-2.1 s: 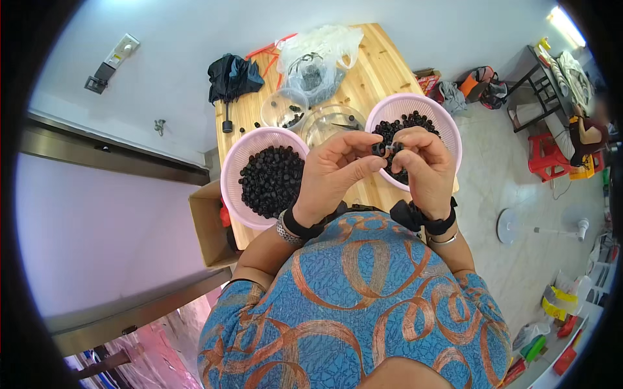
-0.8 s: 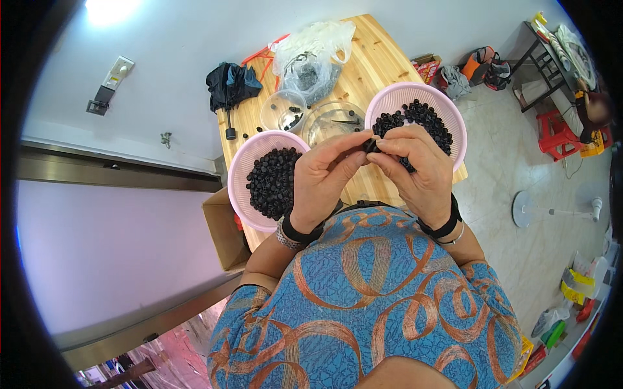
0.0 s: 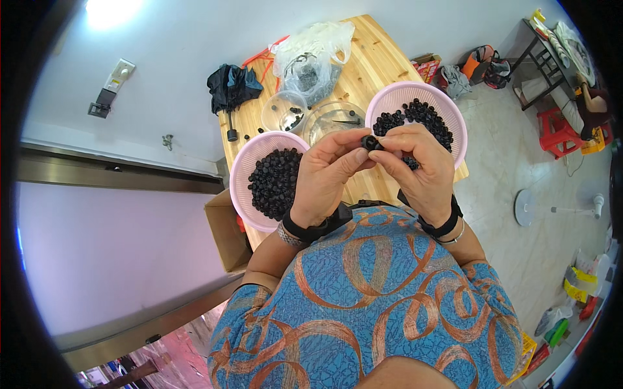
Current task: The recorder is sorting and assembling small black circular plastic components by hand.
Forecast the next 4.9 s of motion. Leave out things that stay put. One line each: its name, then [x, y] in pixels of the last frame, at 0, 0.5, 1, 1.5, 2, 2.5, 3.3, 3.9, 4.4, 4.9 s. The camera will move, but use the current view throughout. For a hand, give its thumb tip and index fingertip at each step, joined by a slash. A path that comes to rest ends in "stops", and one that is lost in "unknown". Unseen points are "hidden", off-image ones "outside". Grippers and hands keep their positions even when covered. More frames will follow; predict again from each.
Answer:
small black plastic insert: [379, 146] [375, 144] [381, 137] [381, 136] [389, 131] [412, 121] [414, 115] [405, 124] [387, 136] [385, 141]
right hand: [378, 156]/[389, 142] [380, 154]/[388, 140] [384, 148]/[390, 135] [383, 147]/[389, 136] [394, 139]/[391, 126] [426, 123]/[411, 119] [423, 124]/[412, 107] [419, 125]/[399, 122] [393, 139]/[385, 132] [389, 145]/[381, 133]

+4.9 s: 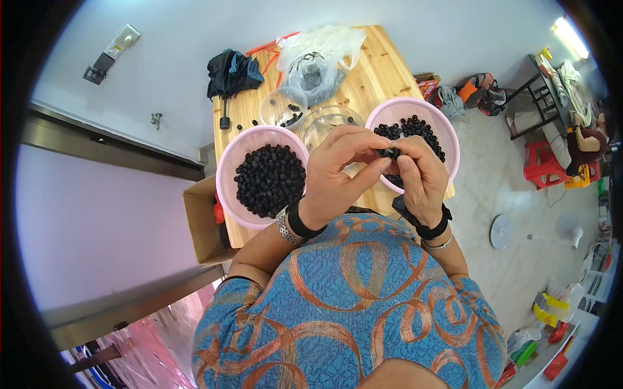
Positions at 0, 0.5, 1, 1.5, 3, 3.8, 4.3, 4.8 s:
black round plastic cap: [385, 153] [379, 147] [379, 151] [374, 148] [379, 150] [381, 164] [381, 167] [372, 158]
small black plastic insert: [394, 154] [393, 149] [389, 153] [381, 150] hidden hidden hidden hidden
left hand: [381, 161]/[384, 140] [374, 162]/[374, 135] [372, 164]/[373, 141] [365, 160]/[367, 139] [365, 157]/[372, 141] [371, 171]/[379, 153] [373, 176]/[376, 147] [362, 156]/[377, 143]
right hand: [398, 158]/[391, 145] [393, 157]/[391, 144] [385, 162]/[391, 145] [384, 160]/[391, 143] [387, 166]/[394, 153] [379, 175]/[390, 158] [378, 182]/[391, 167] [373, 175]/[381, 156]

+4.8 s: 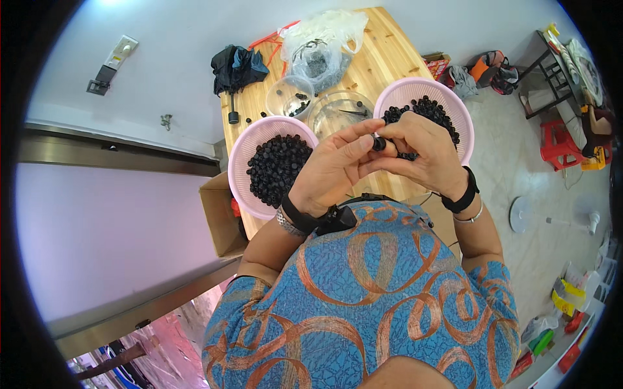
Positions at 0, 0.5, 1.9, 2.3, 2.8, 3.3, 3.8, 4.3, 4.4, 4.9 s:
black round plastic cap: [379, 143] [378, 137] [340, 136] [257, 158] hidden hidden hidden hidden hidden hidden
small black plastic insert: hidden hidden hidden hidden hidden hidden [295, 109] [296, 134] [311, 134] [351, 136]
left hand: [368, 141]/[384, 126] [363, 132]/[380, 119] [328, 140]/[342, 134] [271, 151]/[270, 139] [303, 98]/[305, 95] [306, 98]/[305, 97] [292, 114]/[296, 105] [292, 142]/[294, 129] [307, 142]/[310, 128] [344, 145]/[350, 129]
right hand: [381, 161]/[388, 140] [382, 147]/[382, 127] [366, 160]/[364, 132] [365, 181]/[362, 161] [372, 184]/[373, 167] [366, 162]/[366, 148] [339, 132]/[342, 134] [335, 128]/[339, 127] [341, 133]/[343, 131] [369, 142]/[367, 133]

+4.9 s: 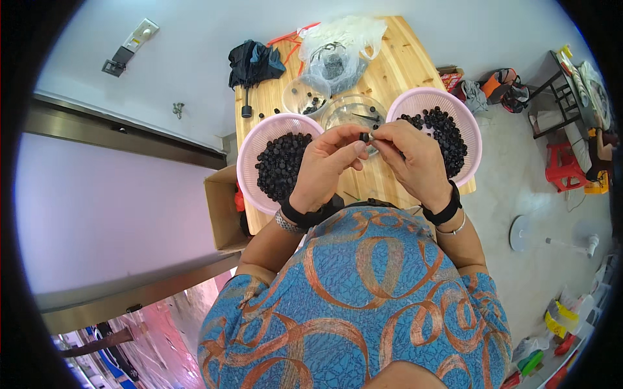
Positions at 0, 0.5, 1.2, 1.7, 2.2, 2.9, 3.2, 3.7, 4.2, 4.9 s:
small black plastic insert: [364, 137] [347, 132] [341, 124] [344, 129] [356, 138] [377, 140] [421, 154] [484, 187] [499, 175] [477, 155]
black round plastic cap: hidden hidden hidden hidden hidden hidden hidden hidden [429, 131] [415, 145]
left hand: [357, 145]/[363, 130] [340, 138]/[346, 125] [334, 133]/[339, 118] [344, 143]/[340, 124] [353, 147]/[352, 131] [366, 143]/[379, 131] [395, 149]/[405, 143] [429, 135]/[430, 135] [429, 136]/[427, 131] [410, 148]/[413, 139]
right hand: [381, 144]/[380, 135] [368, 111]/[369, 108] [357, 130]/[357, 121] [358, 138]/[358, 129] [376, 147]/[368, 132] [382, 150]/[385, 133] [421, 164]/[425, 151] [488, 192]/[486, 182] [504, 179]/[503, 167] [479, 163]/[476, 146]

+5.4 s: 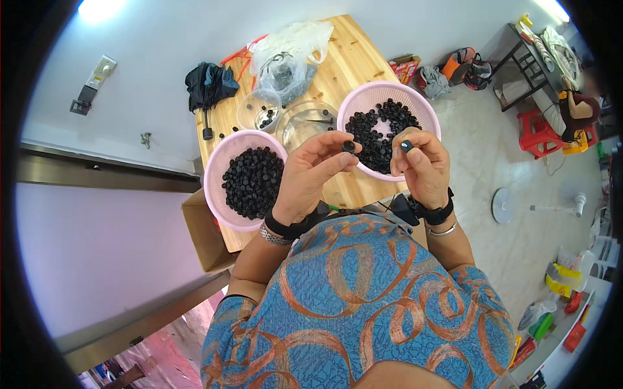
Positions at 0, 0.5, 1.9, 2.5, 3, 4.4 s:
small black plastic insert: [406, 146] [361, 150] [333, 139] hidden hidden hidden
black round plastic cap: [349, 147] [336, 150] [324, 136] [328, 135] [322, 125] [321, 129]
left hand: [345, 156]/[347, 138] [331, 162]/[330, 139] [314, 146]/[318, 123] [317, 144]/[323, 125] [312, 135]/[320, 117] [308, 134]/[322, 124]
right hand: [415, 151]/[405, 139] [364, 159]/[364, 143] [338, 149]/[347, 140] [339, 152]/[347, 142] [333, 139]/[337, 126] [332, 137]/[328, 125]

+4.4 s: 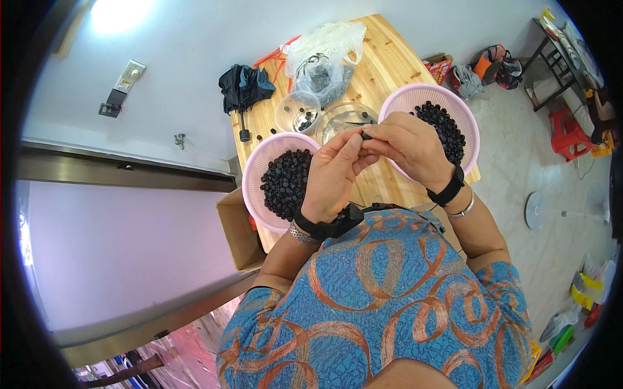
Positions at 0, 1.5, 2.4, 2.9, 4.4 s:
black round plastic cap: [366, 135] [355, 139] [279, 157] hidden hidden
left hand: [353, 140]/[366, 130] [345, 147]/[351, 132] [266, 154]/[279, 158] [296, 120]/[298, 118] [288, 138]/[291, 131]
right hand: [377, 144]/[374, 131] [360, 148]/[357, 134] [352, 168]/[349, 154] [358, 173]/[358, 162] [344, 138]/[346, 139]

